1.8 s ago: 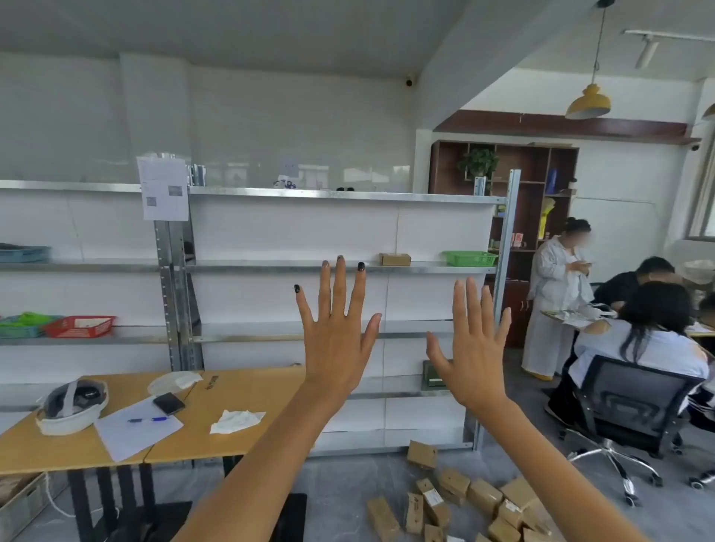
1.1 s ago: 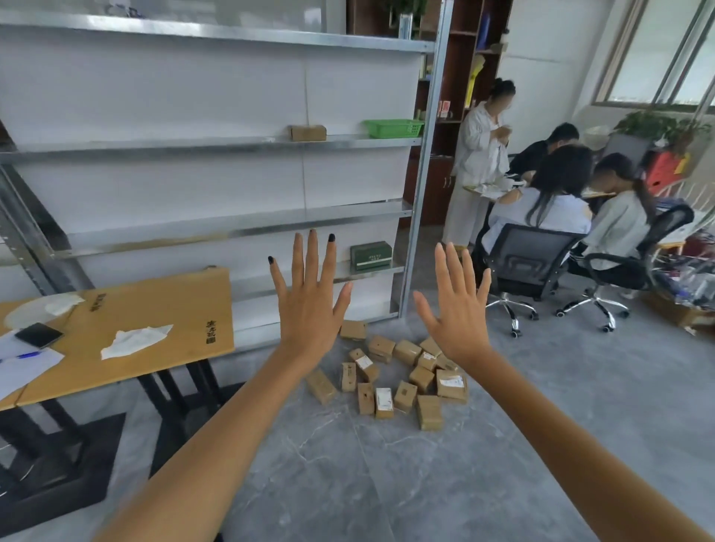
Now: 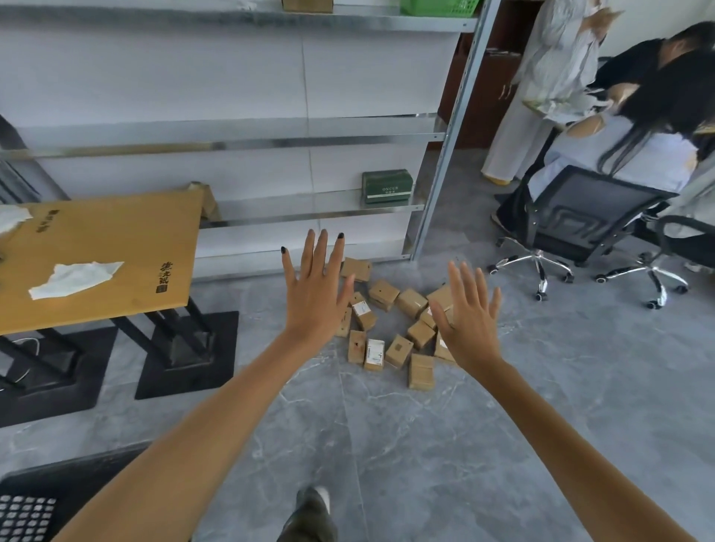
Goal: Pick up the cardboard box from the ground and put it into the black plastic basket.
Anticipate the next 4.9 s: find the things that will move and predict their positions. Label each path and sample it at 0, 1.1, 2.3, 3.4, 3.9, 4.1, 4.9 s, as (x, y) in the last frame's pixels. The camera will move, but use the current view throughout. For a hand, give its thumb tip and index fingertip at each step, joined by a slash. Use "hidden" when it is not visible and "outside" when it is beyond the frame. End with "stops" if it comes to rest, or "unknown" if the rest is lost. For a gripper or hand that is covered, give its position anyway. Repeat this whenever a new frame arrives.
cardboard box with large white shipping label: (441, 300) (441, 300) (437, 298) (440, 199) (472, 20) outside (372, 0)
left hand: (351, 273)/(338, 236) (425, 178)/(423, 168) (429, 303)/(424, 298) (427, 193)/(424, 196) (447, 24)/(453, 35) outside (369, 18)/(371, 17)
right hand: (434, 298)/(452, 265) (488, 199)/(498, 203) (442, 304)/(445, 306) (453, 201)/(452, 197) (495, 18)/(498, 11) outside (375, 28)/(392, 1)

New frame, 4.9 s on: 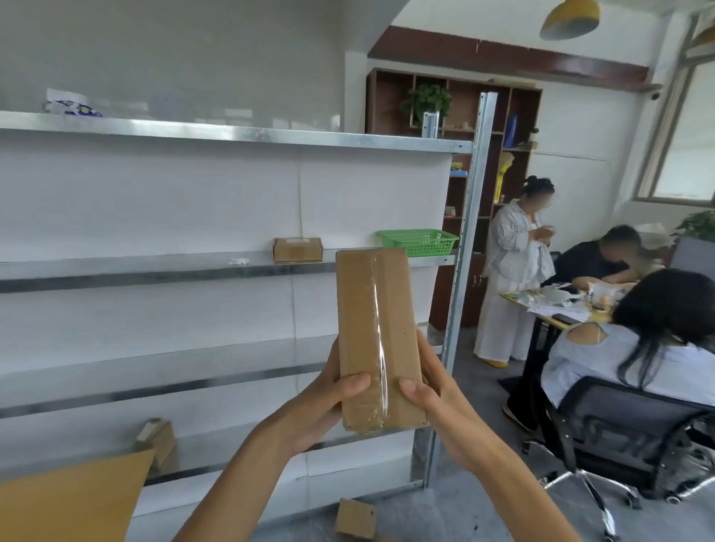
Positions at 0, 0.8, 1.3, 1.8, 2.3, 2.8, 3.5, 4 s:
cardboard box with large white shipping label: (379, 339) (408, 354) (332, 521) hidden hidden hidden hidden hidden
left hand: (382, 380)/(375, 335) (360, 383)/(325, 324) (295, 532)/(232, 438) unknown
right hand: (391, 388)/(401, 323) (454, 411)/(472, 325) outside/(405, 437) unknown

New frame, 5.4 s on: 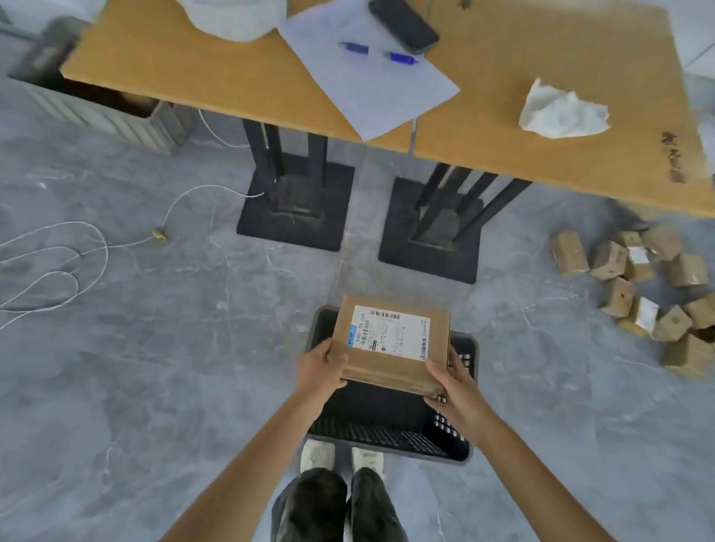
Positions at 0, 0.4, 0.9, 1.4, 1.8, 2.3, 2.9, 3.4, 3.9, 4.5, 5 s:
cardboard box with large white shipping label: (391, 344) (359, 358) (344, 351) (360, 361) hidden hidden hidden hidden hidden hidden hidden
left hand: (343, 356)/(342, 338) (332, 375)/(334, 369) (328, 360)/(329, 356) (365, 302)/(370, 303) unknown
right hand: (424, 362)/(433, 339) (376, 372)/(386, 359) (361, 359)/(382, 352) (417, 314)/(411, 314) unknown

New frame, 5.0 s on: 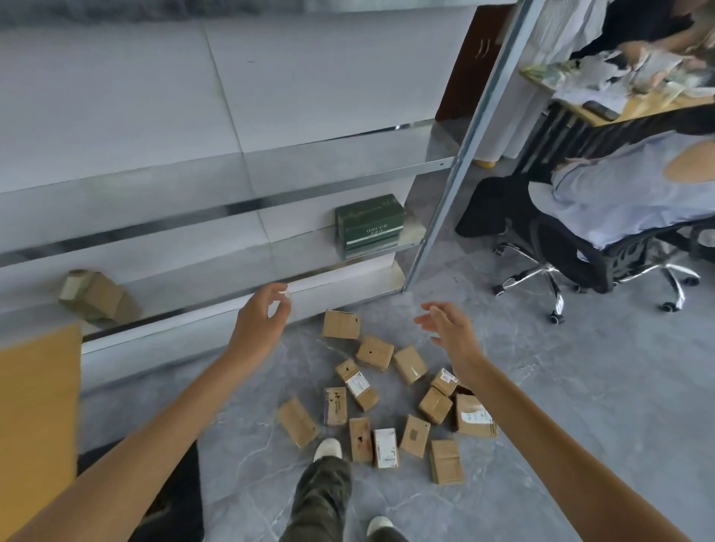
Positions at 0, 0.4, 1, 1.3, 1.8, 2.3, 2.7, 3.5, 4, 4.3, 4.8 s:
square cardboard box with torn label: (475, 415) (475, 415) (475, 415) (475, 415) (475, 415) (486, 417) (583, 353) outside outside outside hidden
left hand: (287, 297)/(288, 286) (318, 254)/(312, 237) (497, 324)/(480, 311) (550, 374)/(540, 369) (481, 414)/(472, 409) (477, 432)/(478, 423) (563, 377)/(561, 362) outside outside unknown
right hand: (433, 308)/(422, 307) (466, 276)/(456, 272) (645, 362)/(630, 355) (676, 400)/(661, 395) (527, 427)/(523, 423) (506, 428)/(509, 425) (620, 382)/(632, 371) outside outside outside unknown

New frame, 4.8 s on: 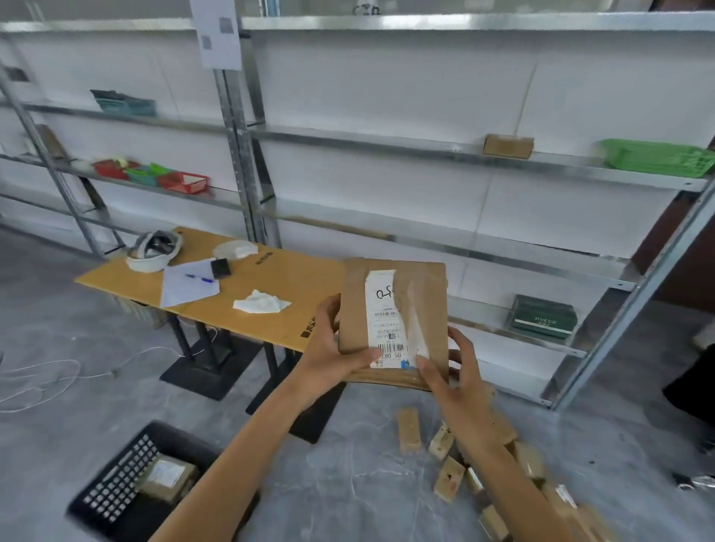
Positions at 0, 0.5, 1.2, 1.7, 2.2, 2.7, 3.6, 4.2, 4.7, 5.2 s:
square cardboard box with torn label: (393, 321) (271, 296) (176, 275) (128, 304) (140, 366) (160, 484) (189, 480) (102, 390) hidden hidden
left hand: (382, 353)/(346, 295) (261, 316)/(242, 281) (168, 292)/(165, 269) (116, 311)/(120, 305) (129, 359)/(129, 347) (134, 482)/(129, 474) (158, 486)/(163, 488) (131, 315)/(139, 315) (52, 211)/(70, 203) (72, 255)/(99, 241)
right hand: (417, 354)/(442, 324) (299, 320)/(322, 297) (210, 301)/(227, 281) (154, 327)/(178, 317) (160, 379)/(176, 369) (156, 478)/(181, 486) (191, 482)/(207, 467) (145, 335)/(158, 320) (99, 249)/(118, 236) (123, 320)/(154, 305)

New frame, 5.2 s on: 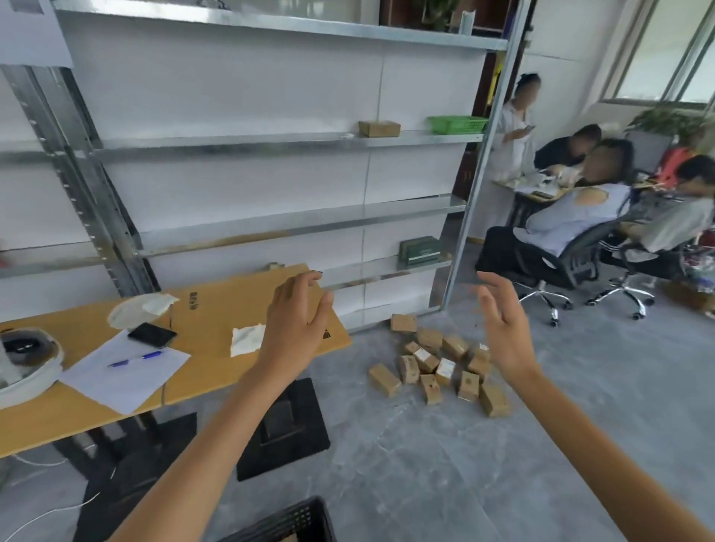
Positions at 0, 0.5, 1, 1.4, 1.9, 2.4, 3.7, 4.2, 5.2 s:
cardboard box with handwritten number on label: (403, 323) (403, 323) (403, 323) (403, 323) (403, 323) (403, 323) (406, 314) (427, 266) (461, 137)
left hand: (329, 292)/(323, 272) (487, 291)/(475, 276) (478, 273)/(467, 262) (451, 239)/(444, 233) (445, 219)/(441, 218) (423, 239)/(423, 239) (401, 306)/(393, 311) (420, 254)/(419, 261) (448, 140)/(443, 133)
right hand: (482, 290)/(475, 274) (642, 295)/(637, 282) (624, 282)/(621, 275) (551, 240)/(550, 237) (512, 223)/(509, 225) (461, 238)/(457, 241) (414, 307)/(416, 312) (433, 261)/(435, 263) (479, 138)/(478, 140)

